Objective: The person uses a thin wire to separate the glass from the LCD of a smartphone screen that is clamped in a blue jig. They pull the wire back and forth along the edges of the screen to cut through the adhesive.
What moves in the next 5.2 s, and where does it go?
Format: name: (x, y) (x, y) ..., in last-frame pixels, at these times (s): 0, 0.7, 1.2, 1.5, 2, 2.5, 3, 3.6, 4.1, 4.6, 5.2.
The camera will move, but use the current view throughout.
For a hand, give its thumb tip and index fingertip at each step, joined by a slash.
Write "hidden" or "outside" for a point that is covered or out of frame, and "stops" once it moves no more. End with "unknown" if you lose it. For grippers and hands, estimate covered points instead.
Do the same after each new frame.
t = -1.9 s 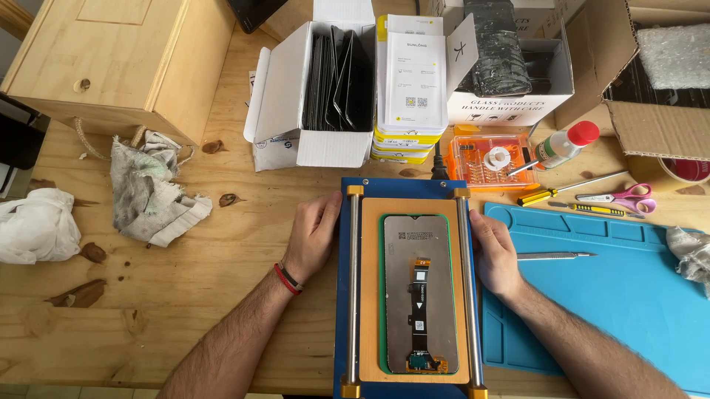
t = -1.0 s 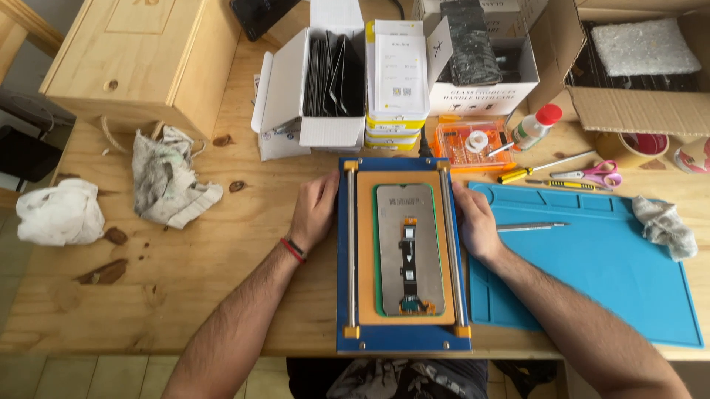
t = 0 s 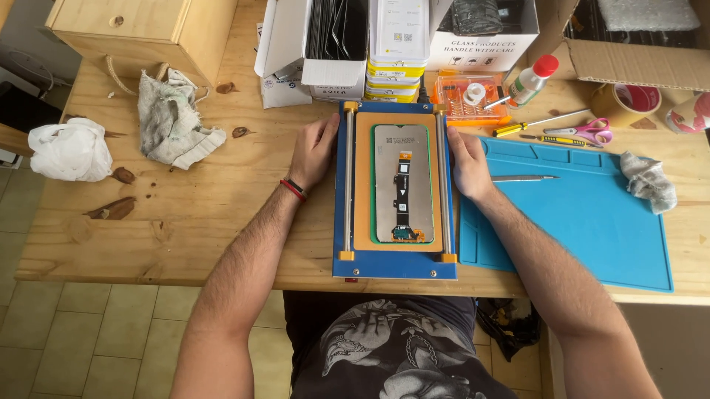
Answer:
left hand: (333, 115)/(331, 148) (328, 113)/(326, 140) (356, 186)/(384, 132) (362, 178)/(387, 128) (358, 176)/(393, 126) (362, 182)/(382, 147) (333, 164)/(388, 127) (336, 117)/(334, 145) stops
right hand: (449, 118)/(441, 161) (453, 127)/(451, 161) (452, 163)/(411, 146) (451, 159)/(409, 144) (494, 162)/(453, 141) (458, 156)/(411, 140) (465, 163)/(419, 138) (464, 138)/(464, 169) (451, 130)/(457, 161) (449, 127)/(451, 163) (448, 126)/(448, 161)

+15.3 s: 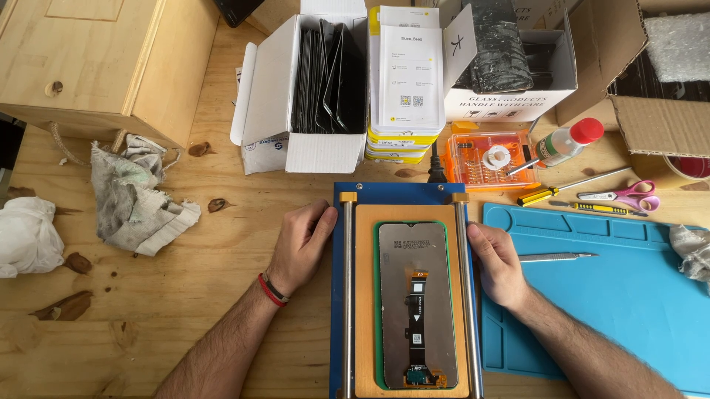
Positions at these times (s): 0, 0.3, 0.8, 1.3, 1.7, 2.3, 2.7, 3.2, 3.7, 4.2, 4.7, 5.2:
left hand: (329, 205)/(328, 235) (329, 206)/(328, 236) (329, 204)/(328, 236) (329, 206)/(328, 237) (330, 206)/(329, 236) (329, 206)/(328, 236) (329, 206)/(328, 236) (330, 205)/(327, 236) (329, 206)/(328, 236) (329, 206)/(328, 236) (317, 210)/(321, 241) (518, 189)/(461, 201)
right hand: (473, 223)/(473, 265) (474, 224)/(472, 265) (473, 224)/(472, 265) (476, 222)/(472, 263) (475, 223)/(470, 266) (474, 223)/(470, 265) (474, 223)/(469, 265) (477, 224)/(472, 264) (475, 223)/(472, 265) (473, 221)/(469, 264) (472, 225)/(474, 267) (527, 185)/(524, 167)

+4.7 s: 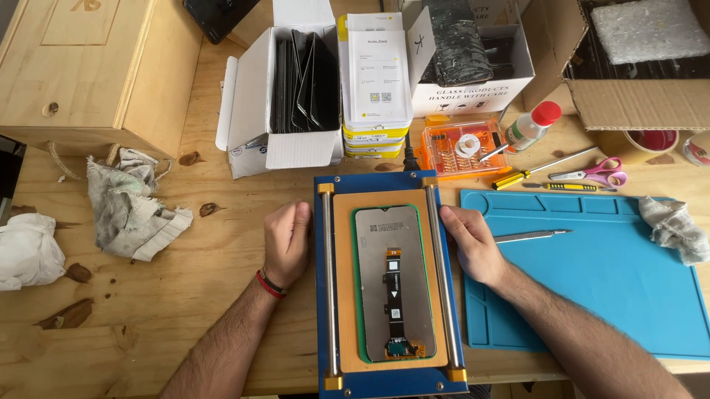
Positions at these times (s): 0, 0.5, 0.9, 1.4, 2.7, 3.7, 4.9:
white spool of thin cutting wire: (467, 145) (467, 145) (469, 148) (471, 152) (351, 198) (291, 210) (241, 222)
short metal rod: (493, 153) (487, 159) (503, 115) stops
left hand: (297, 203)/(304, 233) (452, 157)/(407, 173) (478, 165)/(486, 139) (470, 161)/(472, 144) (372, 215)/(374, 159) (293, 211)/(288, 199) (235, 220)/(238, 215)
right hand: (442, 207)/(447, 246) (492, 167)/(489, 151) (493, 166)/(490, 158) (493, 161)/(489, 155) (425, 202)/(422, 226) (477, 184)/(467, 210) unknown

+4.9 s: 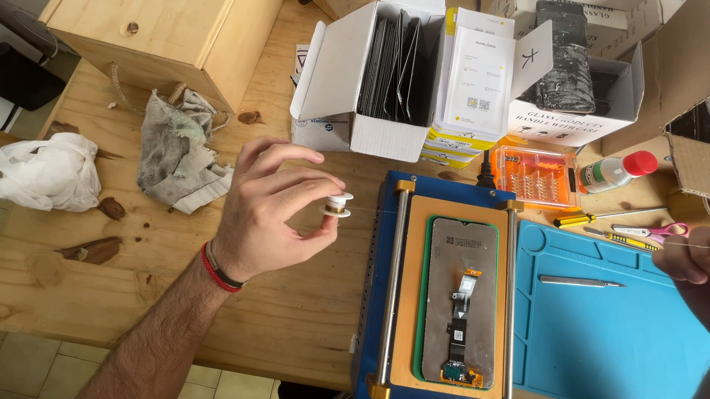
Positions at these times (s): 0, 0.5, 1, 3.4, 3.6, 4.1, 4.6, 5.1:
white spool of thin cutting wire: (336, 205) (332, 205) (331, 197) (322, 197) (323, 206) (316, 219) (322, 248) (321, 258)
left hand: (328, 200)/(336, 197) (321, 202)/(329, 194) (316, 189)/(352, 180) (362, 197)/(325, 209) (358, 205)/(321, 213) (351, 213)/(304, 226) (351, 245)/(308, 261) (348, 257)/(301, 265)

